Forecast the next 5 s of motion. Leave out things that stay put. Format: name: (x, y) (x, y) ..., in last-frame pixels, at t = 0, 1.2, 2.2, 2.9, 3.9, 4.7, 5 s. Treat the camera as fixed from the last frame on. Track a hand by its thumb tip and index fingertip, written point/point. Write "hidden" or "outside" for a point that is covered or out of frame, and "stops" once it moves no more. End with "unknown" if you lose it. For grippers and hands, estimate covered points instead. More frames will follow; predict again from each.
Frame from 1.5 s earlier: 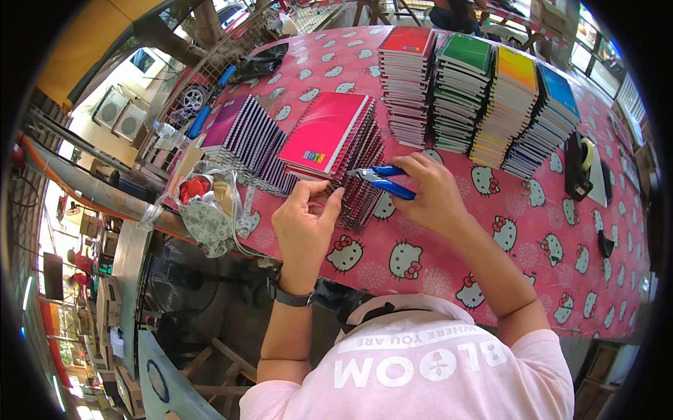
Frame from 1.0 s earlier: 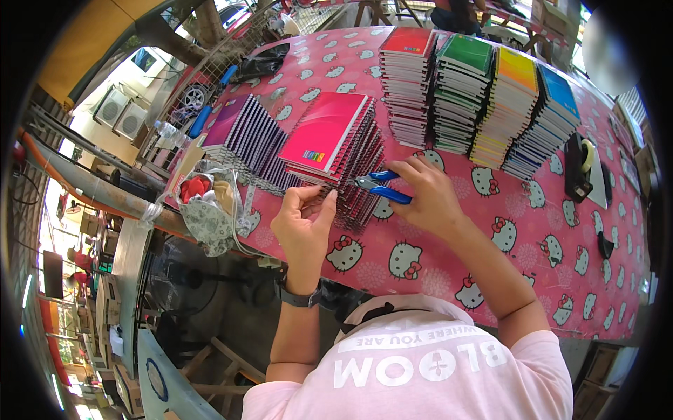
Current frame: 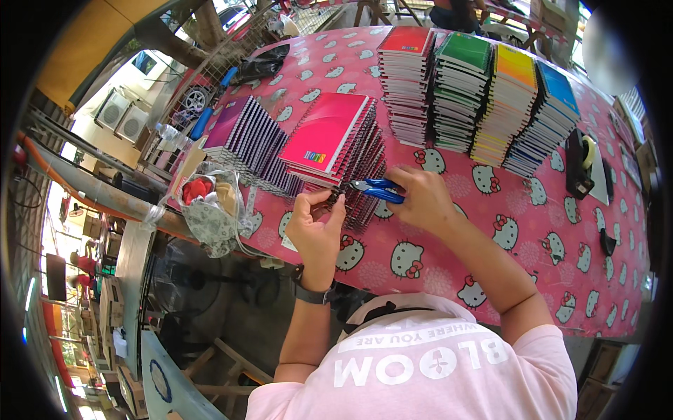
blue-handled wire cutters: (375, 189) (379, 193) (378, 198) (376, 204) stops
left hand: (341, 198)/(328, 195) (326, 204)/(315, 194) (326, 195)/(334, 200) (321, 190)/(331, 200) (321, 191)/(332, 201) (316, 202)/(330, 205) (335, 203)/(339, 205)
right hand: (391, 205)/(388, 180) (396, 202)/(389, 175) (389, 209)/(389, 189) (389, 208)/(388, 191) (388, 217)/(386, 194) (393, 217)/(392, 193) (390, 221)/(389, 199)

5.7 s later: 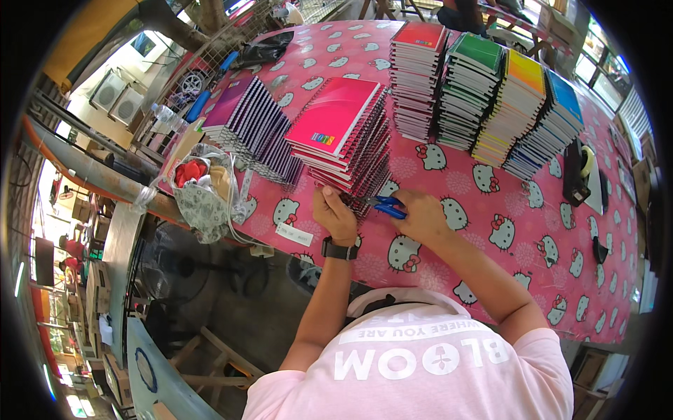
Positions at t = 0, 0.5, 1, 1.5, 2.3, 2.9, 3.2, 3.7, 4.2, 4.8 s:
blue-handled wire cutters: (386, 206) (373, 210) (377, 208) (375, 211) (381, 211) (383, 217) (436, 215) (429, 229) (432, 231) (416, 227)
bunch of black spiral binding clippings: hidden hidden hidden hidden (340, 201) (333, 202) (287, 239) hidden hidden hidden
left hand: (324, 187)/(335, 194) (322, 187)/(334, 194) (320, 185)/(332, 194) (321, 192)/(333, 198) (318, 192)/(332, 199) (309, 193)/(328, 199) (269, 228)/(279, 225) (268, 279)/(267, 283) (390, 231)/(393, 216) (297, 264)/(286, 258)
right hand: (395, 219)/(394, 201) (388, 221)/(388, 202) (390, 220)/(391, 204) (391, 221)/(389, 207) (390, 225)/(393, 200) (391, 224)/(393, 214) (426, 228)/(428, 217) (424, 239)/(428, 221) (427, 240)/(432, 225) (415, 238)/(418, 220)

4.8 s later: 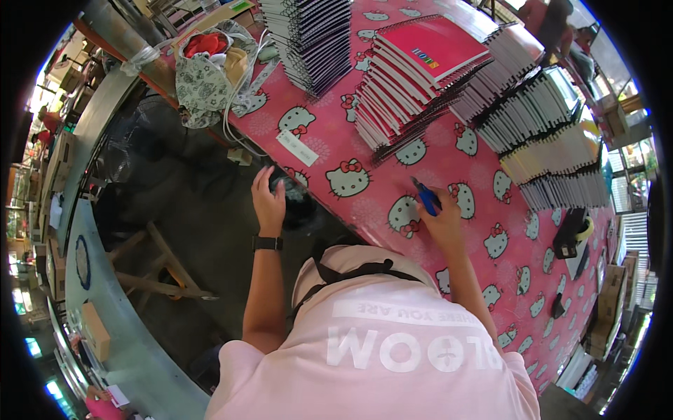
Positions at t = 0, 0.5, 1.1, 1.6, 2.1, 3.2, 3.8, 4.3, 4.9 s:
blue-handled wire cutters: (426, 196) (412, 162) (414, 165) (417, 163) (420, 163) (413, 157) (411, 157) (416, 161) (413, 163)
left hand: (283, 181)/(274, 171) (388, 154)/(378, 141) (386, 156)/(380, 144) (380, 152)/(374, 141) (379, 150)/(375, 141) (383, 153)/(378, 143) (384, 153)/(381, 142) (375, 148)/(372, 144) (381, 154)/(375, 147)
right hand: (421, 207)/(431, 191) (416, 175)/(420, 151) (415, 174)/(419, 159) (419, 172)/(424, 156) (422, 175)/(427, 161) (419, 169)/(424, 154) (416, 167)/(422, 150) (419, 171)/(422, 160) (416, 172)/(421, 158)

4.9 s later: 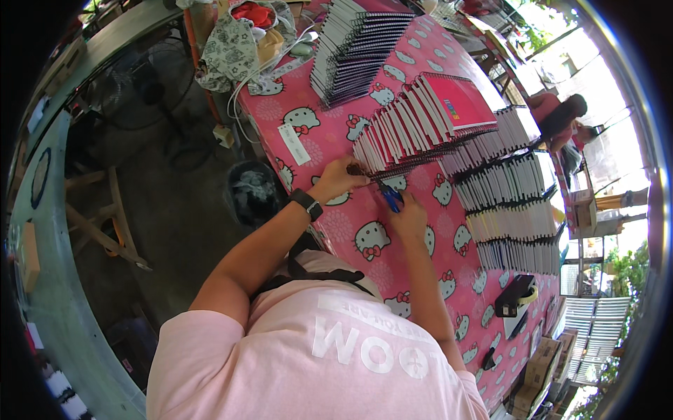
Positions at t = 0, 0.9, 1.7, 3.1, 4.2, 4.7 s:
blue-handled wire cutters: (390, 196) (389, 198) (386, 197) (420, 221) (436, 165) (436, 173)
left hand: (366, 179)/(362, 171) (364, 181)/(361, 170) (360, 181)/(356, 175) (251, 173)/(232, 160) (455, 133)/(457, 79) (452, 130)/(456, 80)
right hand: (390, 205)/(399, 195) (388, 209)/(395, 201) (387, 208)/(396, 194) (408, 229)/(411, 225) (423, 183)/(452, 159) (427, 190)/(447, 165)

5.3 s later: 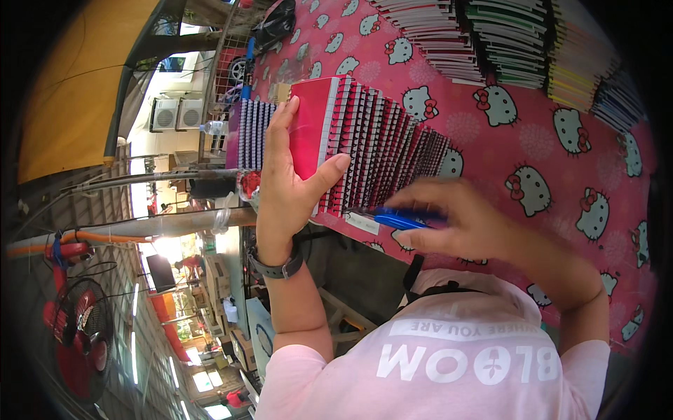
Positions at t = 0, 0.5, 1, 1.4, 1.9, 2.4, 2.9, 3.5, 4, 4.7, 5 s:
blue-handled wire cutters: (395, 217) (396, 228) (402, 205) (405, 219) (403, 214) (407, 205) (407, 212) (407, 214) (410, 209) (505, 190) (500, 192)
left hand: (349, 163)/(295, 104) (354, 180)/(296, 107) (352, 178)/(296, 107) (352, 180)/(297, 108) (349, 180)/(295, 109) (348, 180)/(295, 109) (350, 178)/(295, 107) (352, 180)/(297, 108) (349, 182)/(295, 110) (291, 150)/(291, 129) (372, 118)/(367, 102)
right hand: (413, 240)/(396, 204) (412, 245)/(395, 212) (424, 224)/(402, 186) (421, 240)/(408, 231) (424, 242)/(405, 208) (428, 225)/(410, 188) (424, 232)/(411, 196) (426, 245)/(412, 220) (428, 226)/(412, 198) (496, 198)/(487, 184) (497, 210)/(507, 179)

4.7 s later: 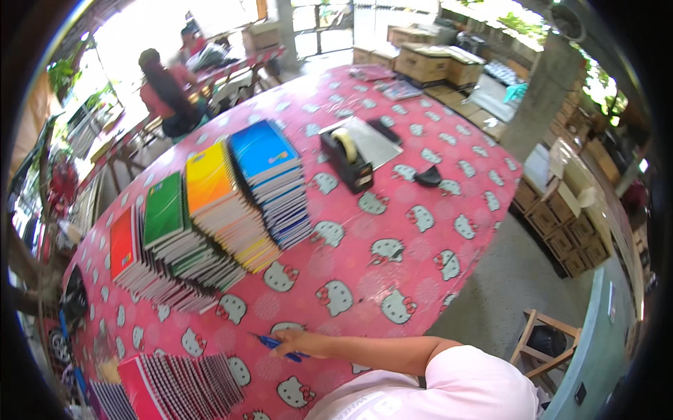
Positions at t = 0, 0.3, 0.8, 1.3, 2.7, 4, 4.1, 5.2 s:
blue-handled wire cutters: (276, 344) (281, 347) (275, 339) (276, 347) (232, 401) (239, 401) stops
left hand: (143, 409)/(132, 394) (174, 363)/(165, 353) (191, 341)/(181, 333) (193, 358)/(182, 353) outside/(130, 404) stops
right hand: (273, 354)/(266, 351) (290, 357)/(277, 336) (286, 350)/(276, 332) (269, 348)/(268, 345) (249, 406)/(223, 399) (253, 407)/(230, 398) (251, 405)/(229, 396) (258, 404)/(239, 397)

